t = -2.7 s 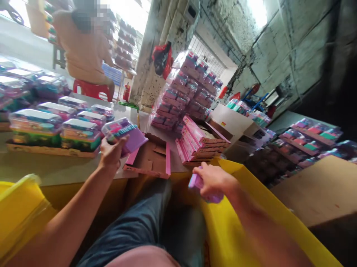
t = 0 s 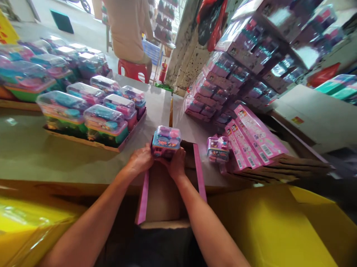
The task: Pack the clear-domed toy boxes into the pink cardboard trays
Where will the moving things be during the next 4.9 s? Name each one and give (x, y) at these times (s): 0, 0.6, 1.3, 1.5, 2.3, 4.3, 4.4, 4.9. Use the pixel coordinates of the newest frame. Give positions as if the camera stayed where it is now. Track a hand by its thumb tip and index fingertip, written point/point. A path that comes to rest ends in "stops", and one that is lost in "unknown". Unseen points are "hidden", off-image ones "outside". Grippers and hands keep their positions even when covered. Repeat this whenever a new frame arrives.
purple clear-domed toy box with blue rim: (166, 142) (161, 136) (162, 136) (162, 136) (161, 136) (166, 147) stops
purple clear-domed toy box: (218, 149) (218, 149) (215, 147) (214, 149) hidden (198, 150) (197, 150) (194, 147)
left hand: (150, 156)/(150, 153) (179, 141)/(180, 132) stops
right hand: (158, 156)/(177, 146) (183, 151)/(190, 143) (214, 154)/(226, 154) (215, 153)/(225, 143) unknown

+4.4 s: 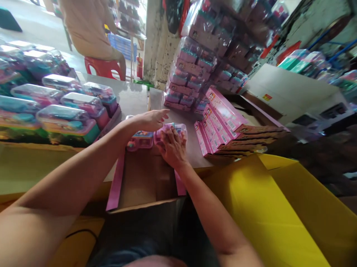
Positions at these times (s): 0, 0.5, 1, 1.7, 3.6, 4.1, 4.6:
pink cardboard tray: (147, 173) (147, 173) (147, 173) (158, 168) (162, 161) stops
purple clear-domed toy box with blue rim: (139, 137) (137, 139) (135, 140) (137, 138) (149, 131) (147, 121) (147, 121)
purple clear-domed toy box: (172, 136) (170, 134) (167, 130) (168, 128) (174, 128) (174, 125) (171, 126)
left hand: (163, 126)/(170, 112) (149, 138)/(156, 123) (147, 143)/(154, 127) (155, 140)/(159, 119) (168, 117)/(162, 117) (184, 125)/(182, 111) (177, 132)/(180, 114)
right hand: (159, 143)/(161, 130) (157, 142)/(157, 131) (156, 150)/(151, 143) (157, 152)/(153, 147) (151, 149)/(153, 142) (168, 144)/(168, 141) (183, 142)/(183, 142)

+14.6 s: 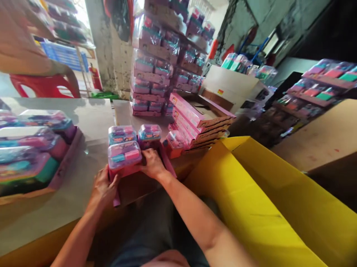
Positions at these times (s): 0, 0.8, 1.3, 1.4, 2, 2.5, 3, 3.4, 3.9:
pink clear-domed toy box: (175, 143) (178, 144) (168, 130) (164, 131) (157, 148) (157, 152) (159, 154) (161, 151) (159, 149)
pink clear-domed toy box with lilac rim: (125, 159) (134, 158) stops
left hand: (120, 170)/(118, 166) (185, 148)/(170, 135) (169, 127)/(158, 116) (165, 127)/(156, 114) (156, 148)/(159, 130) (168, 152)/(168, 136) (170, 153)/(172, 139) (160, 148)/(158, 134) (147, 153)/(148, 145)

